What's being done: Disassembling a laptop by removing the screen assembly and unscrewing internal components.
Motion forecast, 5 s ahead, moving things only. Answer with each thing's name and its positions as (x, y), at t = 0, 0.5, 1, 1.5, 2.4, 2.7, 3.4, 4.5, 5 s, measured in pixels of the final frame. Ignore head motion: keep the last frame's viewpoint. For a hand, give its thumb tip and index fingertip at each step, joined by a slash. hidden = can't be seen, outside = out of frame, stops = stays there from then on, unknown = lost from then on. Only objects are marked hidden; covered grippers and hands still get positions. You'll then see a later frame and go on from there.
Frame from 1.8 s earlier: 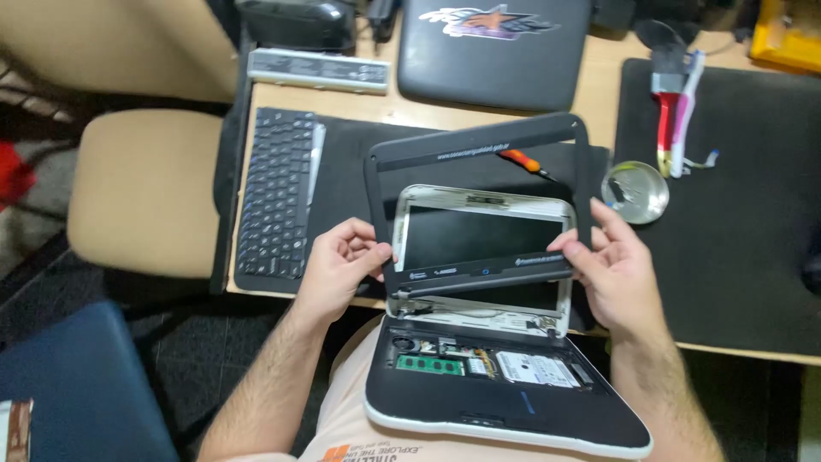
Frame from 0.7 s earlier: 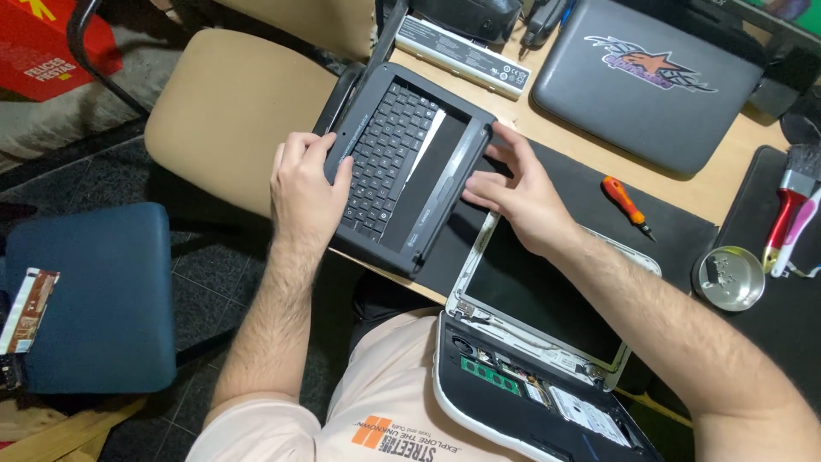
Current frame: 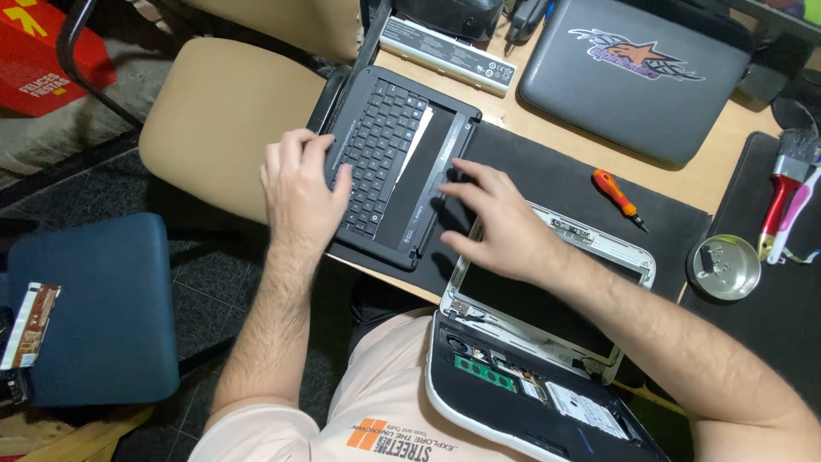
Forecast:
black laptop screen bezel: (395, 167) (389, 168) (391, 164) (399, 152) stops
orange-handled screwdriver: (618, 198) (618, 198) (618, 198) (618, 198) (612, 191) (613, 191) (701, 271) (695, 275) (694, 277)
left hand: (343, 169)/(331, 143) (403, 165)/(400, 131) (412, 144)/(415, 122) (414, 134)/(419, 115) (462, 184)/(461, 156) (552, 219)/(559, 193) (523, 254)/(530, 225) (525, 256)/(527, 230) (524, 255)/(526, 231)
right hand: (445, 239)/(440, 187) (439, 259)/(416, 220) (429, 258)/(415, 213) (436, 248)/(423, 204) (620, 202)/(630, 185) (617, 203)/(622, 192) (680, 269)/(719, 261) (682, 277)/(714, 260) (717, 278)/(707, 266)

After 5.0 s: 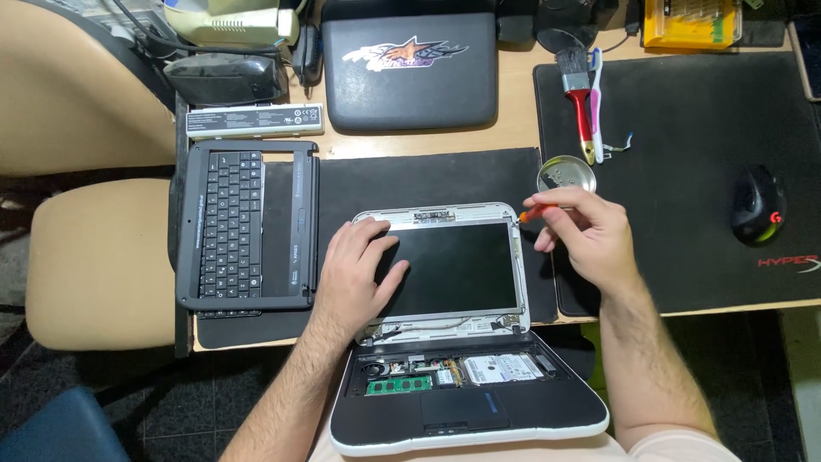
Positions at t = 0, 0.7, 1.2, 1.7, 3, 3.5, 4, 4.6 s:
orange-handled screwdriver: (532, 213) (543, 220) (541, 215) (537, 210) (537, 208) (535, 210) (539, 205) (623, 188)
left hand: (404, 261)/(396, 240) (391, 275)/(383, 257) stops
right hand: (546, 206)/(534, 200) (549, 209)/(553, 202) (549, 202)/(548, 202) (557, 191)/(542, 195) (547, 197)/(543, 189) (541, 198)/(537, 193) (535, 208)/(536, 185) (594, 181)/(623, 170)

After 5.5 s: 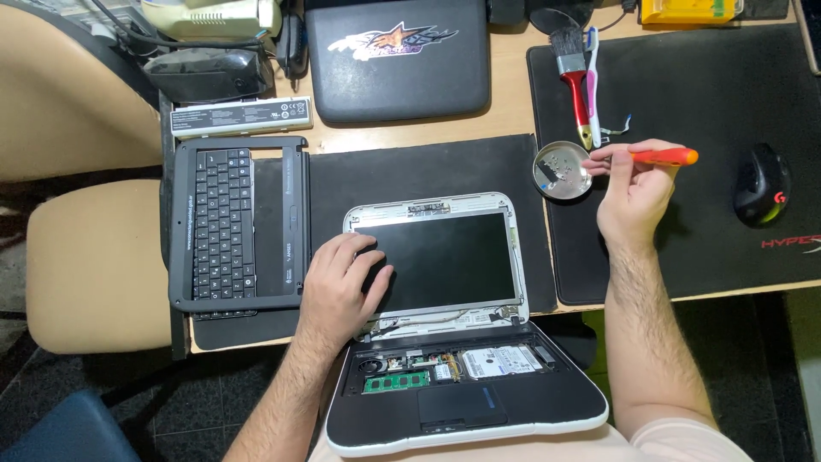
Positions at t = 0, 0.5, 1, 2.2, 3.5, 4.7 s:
orange-handled screwdriver: (653, 157) (655, 161) (610, 172) (345, 208) (347, 207) (333, 222)
left hand: (388, 265)/(379, 254) (388, 264)/(379, 255) (366, 269)/(362, 269) (360, 266)/(353, 252) stops
right hand: (622, 146)/(631, 149) (626, 149)/(628, 149) (582, 163)/(578, 161) (342, 221)/(336, 190) (343, 220)/(338, 192) (320, 231)/(322, 218)

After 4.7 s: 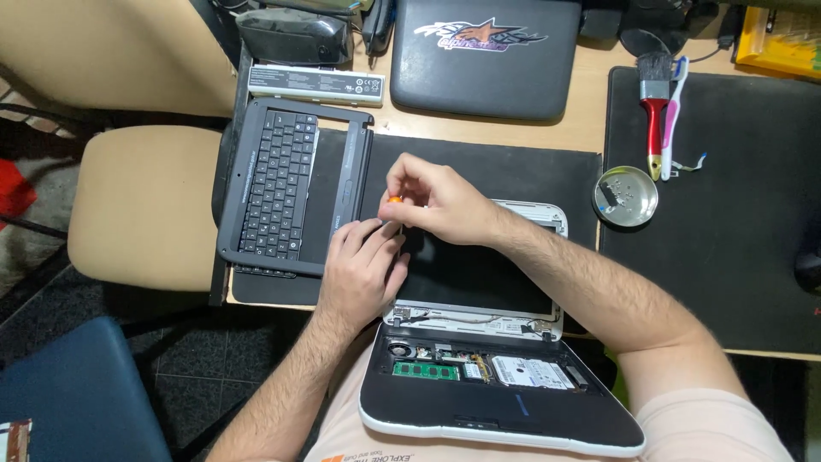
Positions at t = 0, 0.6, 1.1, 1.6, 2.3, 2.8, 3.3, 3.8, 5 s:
orange-handled screwdriver: (395, 203) (388, 201) (396, 198) (393, 196) (389, 194) (395, 187) (460, 181) (710, 163) (711, 165)
right hand: (382, 209)/(385, 196) (386, 189)/(366, 197) (378, 201)/(384, 194) (380, 189)/(376, 202) (389, 176)/(371, 188) (399, 178)/(378, 170) (474, 169)/(457, 165) (670, 161)/(675, 165) (686, 161)/(682, 166)

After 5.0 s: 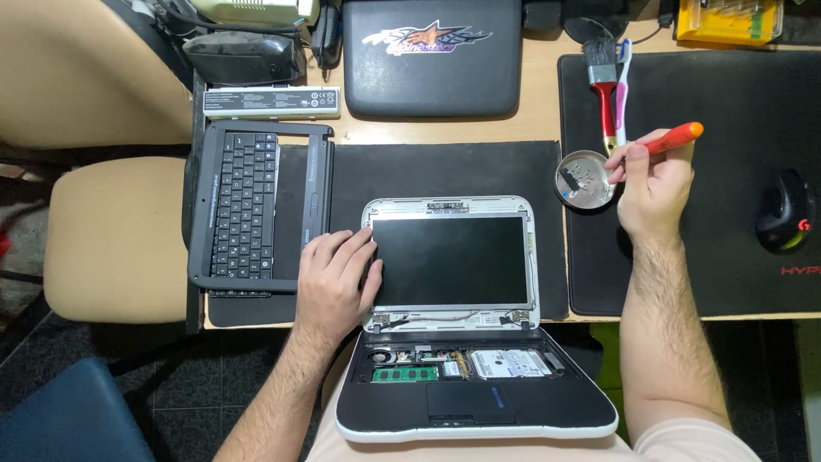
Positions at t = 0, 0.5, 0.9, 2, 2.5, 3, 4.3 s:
orange-handled screwdriver: (662, 142) (657, 144) (639, 155) (370, 275) (364, 293) (357, 315) hidden
left hand: (377, 258)/(373, 245) (378, 260)/(374, 246) (377, 258)/(373, 247) (357, 313)/(358, 318) (359, 319)/(353, 321) (365, 320)/(351, 323) (358, 316)/(350, 319)
right hand: (638, 141)/(636, 147) (633, 145)/(630, 150) (610, 154)/(609, 157) (366, 296)/(359, 267) (345, 336)/(335, 320) (347, 339)/(349, 310) (335, 315)/(335, 328)

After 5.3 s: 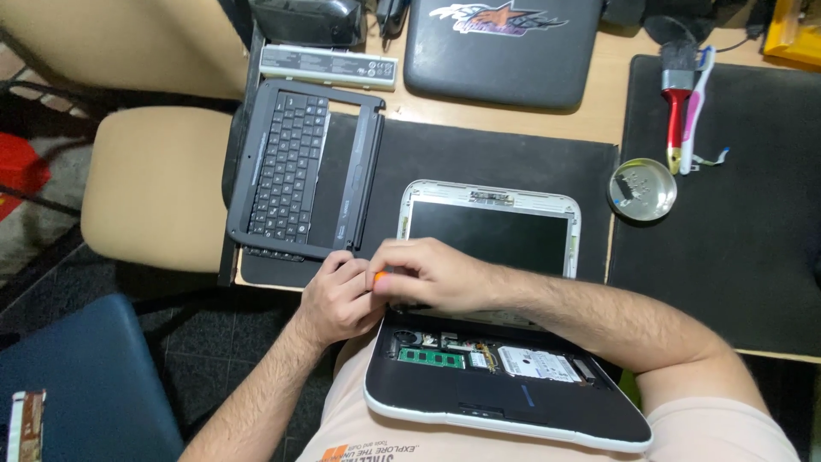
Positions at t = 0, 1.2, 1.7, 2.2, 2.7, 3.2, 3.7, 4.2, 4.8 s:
orange-handled screwdriver: (381, 278) (719, 163) (758, 161) (612, 289) (615, 298) (609, 313) (609, 314) (610, 315) (612, 307)
left hand: (391, 293)/(382, 296) (401, 276)/(405, 271) (405, 261)/(409, 260) (415, 256)/(421, 251) stops
right hand: (367, 285)/(368, 285) (676, 160)/(678, 159) (724, 157)/(729, 154) (582, 294)/(595, 275) (578, 299)/(596, 289) (588, 312)/(589, 293) (628, 319)/(613, 295) (618, 321)/(620, 304) (635, 303)/(598, 294)

